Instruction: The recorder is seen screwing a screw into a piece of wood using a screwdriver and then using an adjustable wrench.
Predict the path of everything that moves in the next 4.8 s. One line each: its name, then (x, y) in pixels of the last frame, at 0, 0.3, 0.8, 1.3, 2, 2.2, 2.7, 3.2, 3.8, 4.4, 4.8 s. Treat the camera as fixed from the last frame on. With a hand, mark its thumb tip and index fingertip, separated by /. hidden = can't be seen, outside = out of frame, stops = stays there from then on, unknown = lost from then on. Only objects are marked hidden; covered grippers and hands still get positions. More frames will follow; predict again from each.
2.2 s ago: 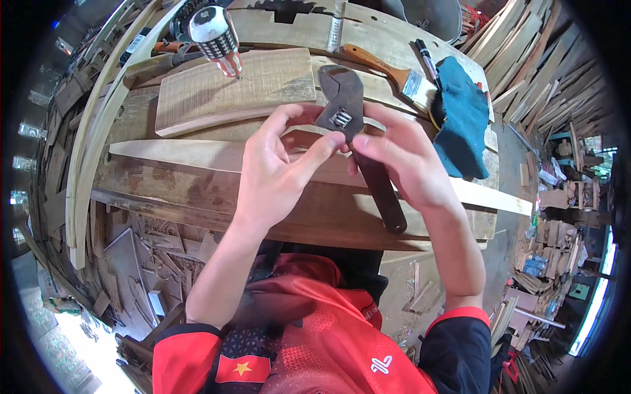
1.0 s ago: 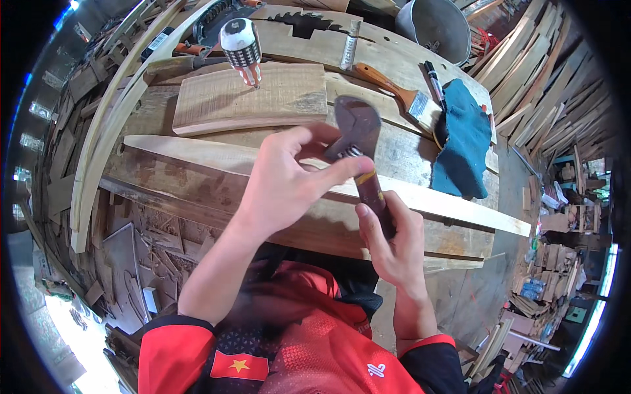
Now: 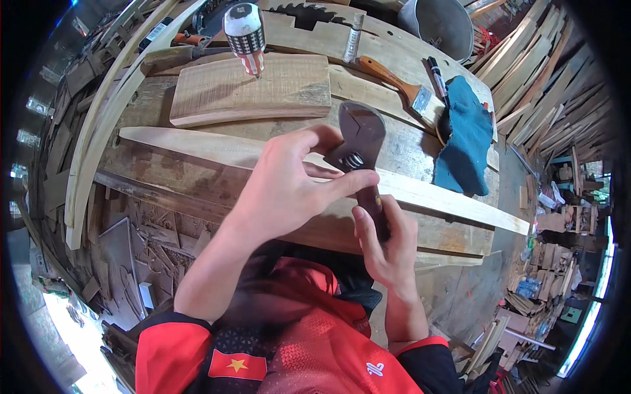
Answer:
adjustable wrench: (366, 187) (364, 188) (369, 181) (372, 180) (374, 179) (372, 187) (364, 192) (349, 191) (359, 182) (354, 181) (355, 177)
left hand: (360, 173)/(356, 149) (364, 162)/(352, 149) (360, 166)/(353, 152) (361, 167)/(355, 162) (367, 165)/(364, 162) (362, 169)/(359, 168) (344, 190)/(346, 180) (333, 192)/(334, 181) (344, 179)/(337, 169) (341, 172)/(339, 173) (343, 174)/(335, 165)
right hand: (354, 212)/(362, 207) (356, 213)/(361, 210) (360, 210)/(366, 207) (363, 211)/(370, 206) (367, 208)/(375, 202) (370, 215)/(378, 207) (365, 220)/(374, 204) (356, 222)/(361, 204) (362, 213)/(370, 200) stops

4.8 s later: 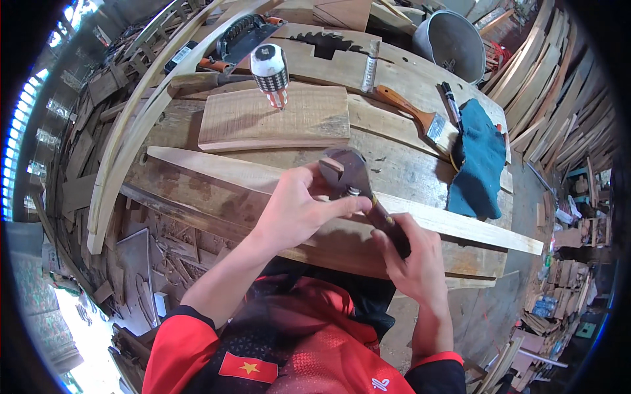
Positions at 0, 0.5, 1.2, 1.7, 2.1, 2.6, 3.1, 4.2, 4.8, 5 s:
adjustable wrench: (372, 205) (370, 208) (370, 207) (366, 207) (362, 203) (359, 214) (371, 205) (355, 171) (363, 187) (365, 180)
left hand: (361, 203)/(354, 193) (364, 201)/(363, 190) (356, 200)/(358, 196) (353, 198)/(352, 192) (345, 196)/(335, 163) (338, 202)/(325, 182) (350, 208)/(341, 154) (320, 167)/(328, 166) (345, 173)/(339, 157) (336, 168)/(325, 145)
right hand: (378, 236)/(387, 224) (374, 235)/(383, 226) (373, 237)/(383, 226) (371, 234)/(380, 224) (368, 235)/(378, 221) (371, 241)/(380, 227) (374, 234)/(384, 222) (367, 202)/(379, 195) (374, 217)/(384, 204) (375, 212)/(386, 200)

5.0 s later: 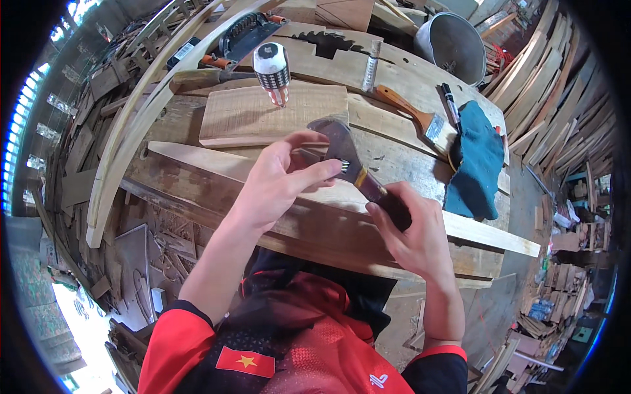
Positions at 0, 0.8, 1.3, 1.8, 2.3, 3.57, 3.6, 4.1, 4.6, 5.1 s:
adjustable wrench: (362, 178) (351, 179) (348, 181) (367, 139) (363, 140) (359, 183) (359, 182) (374, 183) (360, 182) (359, 182)
left hand: (333, 165)/(322, 142) (332, 167)/(315, 124) (328, 174)/(322, 131) (251, 120)/(252, 117) (299, 137)/(319, 144) (340, 172)/(337, 171) (338, 171)/(336, 171) (300, 166)/(313, 156) (327, 153)/(334, 158) (348, 173)/(339, 175)
right hand: (372, 210)/(382, 198) (364, 213)/(375, 200) (363, 211)/(373, 201) (373, 173)/(378, 178) (370, 177)/(384, 172) (374, 215)/(385, 201) (374, 215)/(385, 202) (381, 209)/(394, 202) (369, 212)/(382, 201) (371, 210)/(384, 201)

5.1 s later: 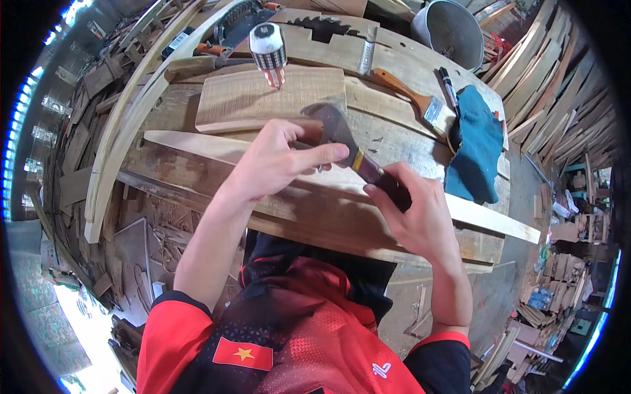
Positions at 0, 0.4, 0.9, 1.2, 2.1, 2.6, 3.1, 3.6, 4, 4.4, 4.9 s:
adjustable wrench: (358, 162) (372, 128) (349, 89) (352, 80) (357, 65) (350, 67) (328, 78) (323, 78) (325, 85) (320, 90) (314, 100)
left hand: (347, 152)/(337, 155) (239, 96)/(249, 82) (256, 59)/(258, 40) (260, 56)/(263, 41) (255, 47)/(263, 39) (268, 57)/(264, 36) (270, 54)/(261, 34) (239, 57)/(240, 62) (283, 93)/(305, 97) (302, 68)/(309, 81) (293, 74)/(301, 89)
right hand: (371, 190)/(384, 181) (378, 158)/(390, 161) (358, 114)/(375, 126) (363, 104)/(380, 120) (368, 84)/(390, 107) (365, 88)/(384, 109) (339, 98)/(359, 115) (332, 98)/(354, 113) (334, 110)/(351, 122) (331, 117)/(342, 123) (325, 132)/(330, 136)

